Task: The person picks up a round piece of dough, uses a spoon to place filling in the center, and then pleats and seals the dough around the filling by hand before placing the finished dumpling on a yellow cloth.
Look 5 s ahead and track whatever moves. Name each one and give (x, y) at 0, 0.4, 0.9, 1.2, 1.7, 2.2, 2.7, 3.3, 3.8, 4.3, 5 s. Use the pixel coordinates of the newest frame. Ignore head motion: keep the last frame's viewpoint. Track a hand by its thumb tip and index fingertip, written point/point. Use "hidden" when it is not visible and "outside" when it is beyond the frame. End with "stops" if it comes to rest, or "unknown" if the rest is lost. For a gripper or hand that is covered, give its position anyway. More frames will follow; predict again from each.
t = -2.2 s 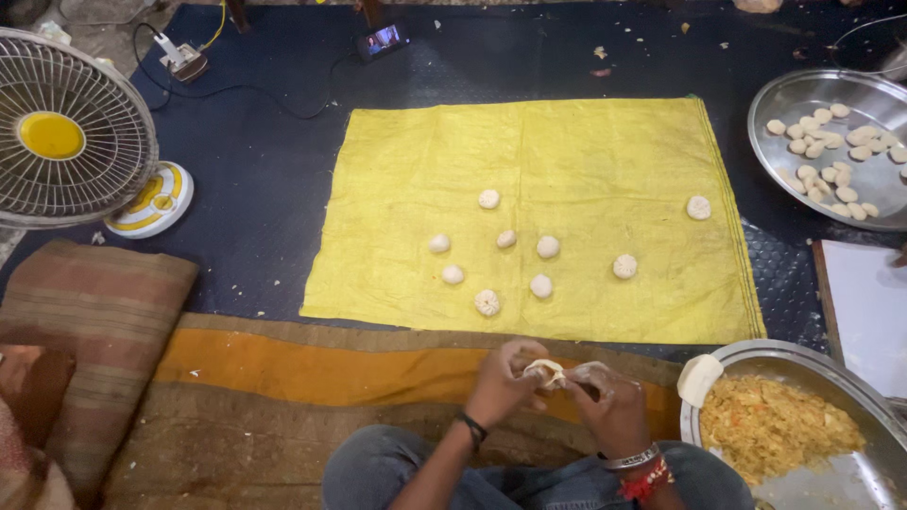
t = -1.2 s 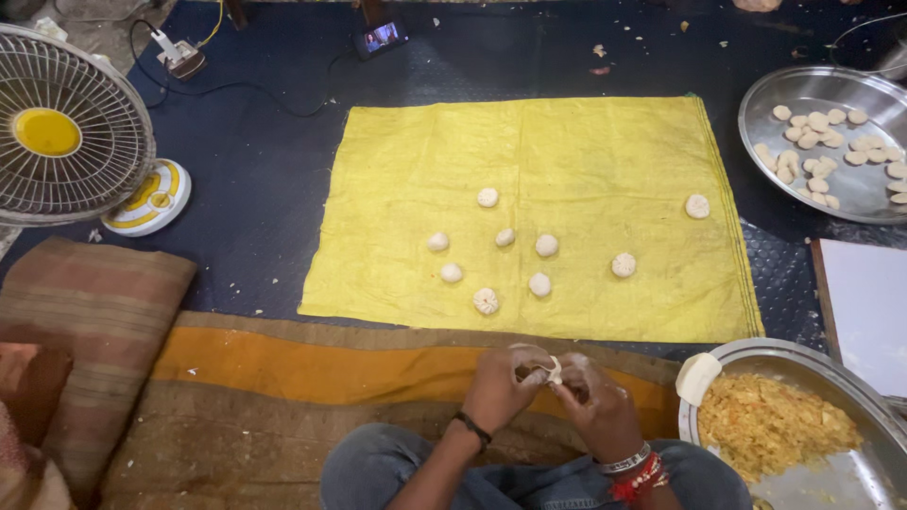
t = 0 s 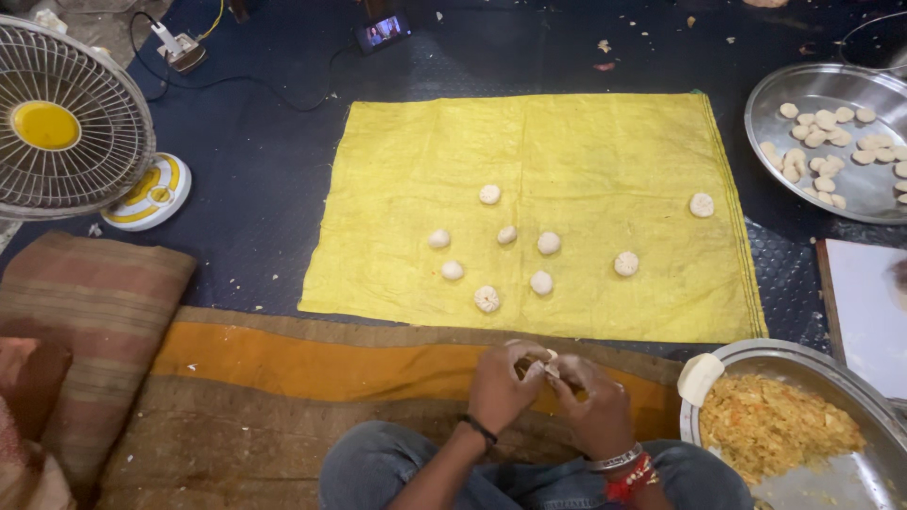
pleated white dumpling: (550, 364) (553, 364) (560, 365) (558, 367) (559, 362) (544, 351) (545, 348) (534, 354) (576, 289) (567, 265) (567, 265)
left hand: (542, 367)/(544, 355) (537, 360)/(541, 343) (544, 362)/(553, 352) (546, 363)/(548, 350) (548, 361)/(552, 345) (536, 349)/(543, 339) (546, 356)/(545, 336) (542, 355)/(542, 340) (528, 346)/(523, 336) (535, 350)/(536, 342) (559, 375)/(561, 370)
right hand: (553, 377)/(557, 362) (561, 369)/(562, 362) (560, 370)/(567, 350) (564, 369)/(563, 362) (571, 363)/(570, 353) (554, 374)/(558, 359) (563, 365)/(560, 355) (555, 366)/(562, 343) (591, 302)/(586, 298) (738, 381)/(744, 373) (708, 377)/(720, 388)

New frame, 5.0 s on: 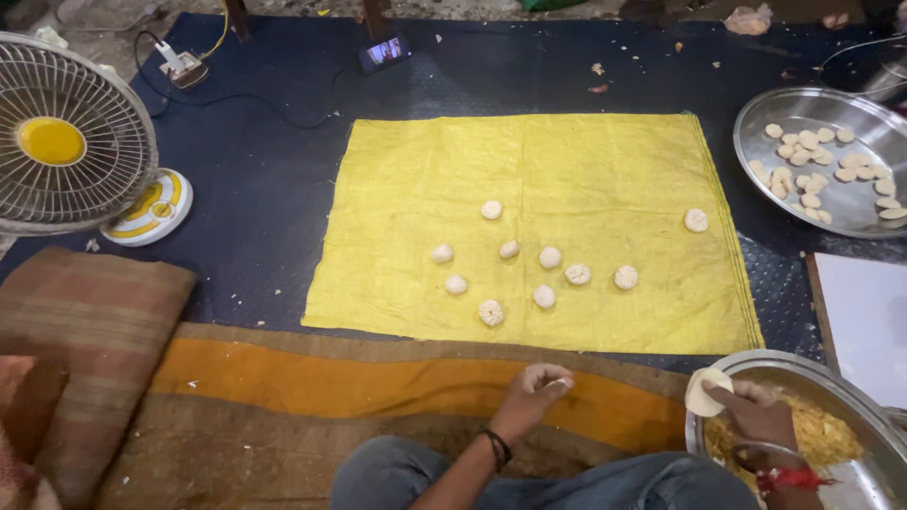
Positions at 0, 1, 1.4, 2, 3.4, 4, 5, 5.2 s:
round dough wrapper: (707, 391) (562, 379) (562, 388) (558, 394) (559, 389) (560, 394) (551, 384) (547, 383)
metal spoon: hidden hidden outside (807, 509) (752, 476) (656, 389) (656, 378) (813, 454)
left hand: (565, 384)/(567, 379) (549, 361)/(566, 362) (550, 364)/(567, 364) (548, 368)/(562, 368) (548, 368)/(562, 362) (540, 367)/(563, 366) (527, 357)/(552, 357) (528, 358)/(546, 355)
right hand: (708, 384)/(719, 394) (765, 435)/(766, 418) (811, 507)/(817, 502) (790, 488)/(798, 480) (762, 492)/(761, 482) (687, 421)/(682, 407) (686, 415)/(688, 401) (827, 494)/(837, 491)

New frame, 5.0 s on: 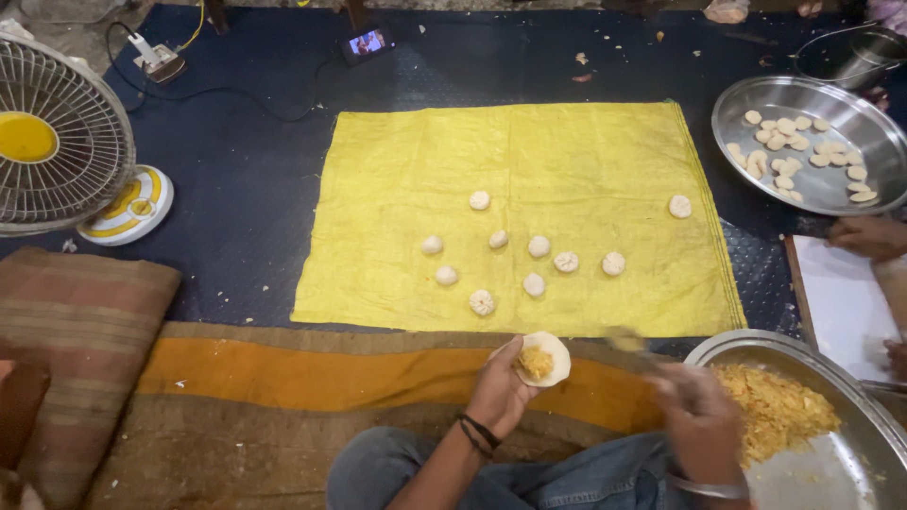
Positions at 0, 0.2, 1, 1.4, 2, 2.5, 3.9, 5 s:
metal spoon: (641, 353) (785, 418) (746, 419) (591, 355) (633, 372) hidden (783, 483) (783, 483)
left hand: (515, 338)/(540, 338) (516, 340)/(535, 336) (518, 340)/(535, 338) (522, 343)/(543, 344) (517, 345)/(538, 340) (511, 342)/(534, 341) (518, 358)/(527, 350) (531, 362)/(545, 348)
right hand: (669, 386)/(671, 373) (798, 454)/(808, 451) (760, 437)/(755, 435) (613, 380)/(613, 370) (663, 398)/(664, 387) unknown

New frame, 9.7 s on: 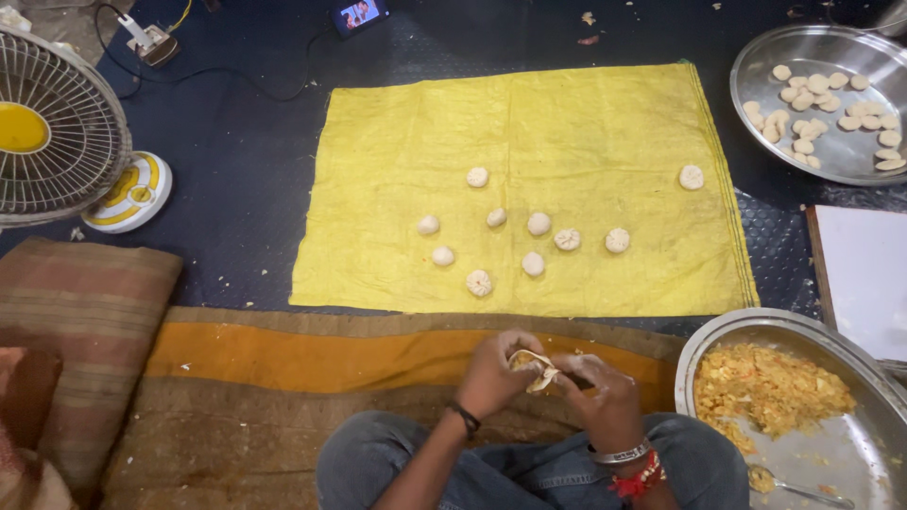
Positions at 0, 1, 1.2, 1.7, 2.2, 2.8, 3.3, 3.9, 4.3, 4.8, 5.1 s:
left hand: (540, 368)/(539, 352) (534, 366)/(537, 344) (536, 358)/(536, 344) (541, 366)/(541, 339) (538, 367)/(540, 350) (539, 361)/(542, 344) (538, 364)/(541, 354) (535, 357)/(535, 348) (541, 361)/(535, 344) (530, 352)/(528, 350) (528, 352)/(527, 349)

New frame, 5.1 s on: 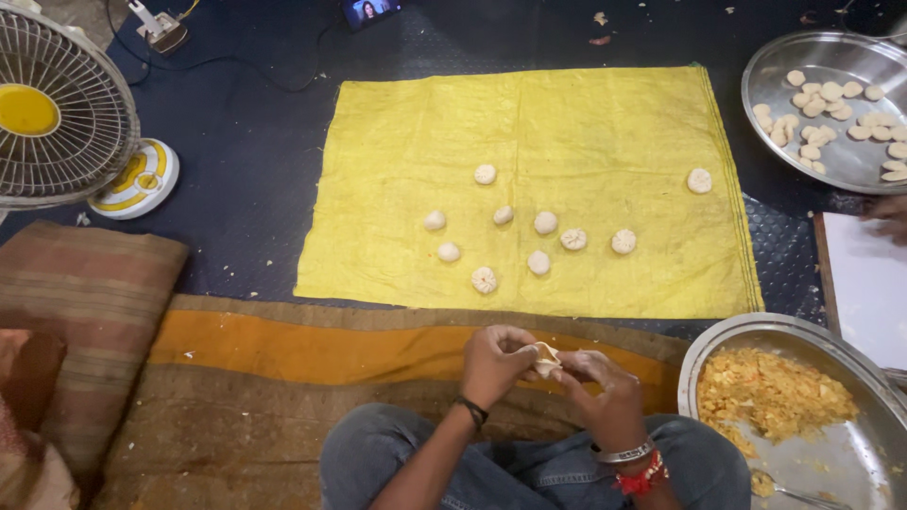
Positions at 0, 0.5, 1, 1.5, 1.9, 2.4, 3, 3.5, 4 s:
round dough wrapper: (546, 360) (548, 361) (551, 360) (548, 363) (548, 367) (548, 365) (564, 353) stops
left hand: (534, 348)/(533, 345) (546, 356)/(545, 350) (538, 346)/(546, 339) (539, 348)/(535, 349) (540, 353)/(540, 355) (536, 347)/(546, 346) (560, 366)/(570, 337) (553, 367)/(563, 337) (553, 362)/(565, 342)
right hand: (559, 372)/(563, 352) (557, 371)/(562, 354) (567, 365)/(567, 357) (558, 366)/(564, 354) (552, 371)/(558, 351) (562, 363)/(566, 353) (579, 355)/(588, 331) (578, 351)/(580, 343) (580, 359)/(586, 335)

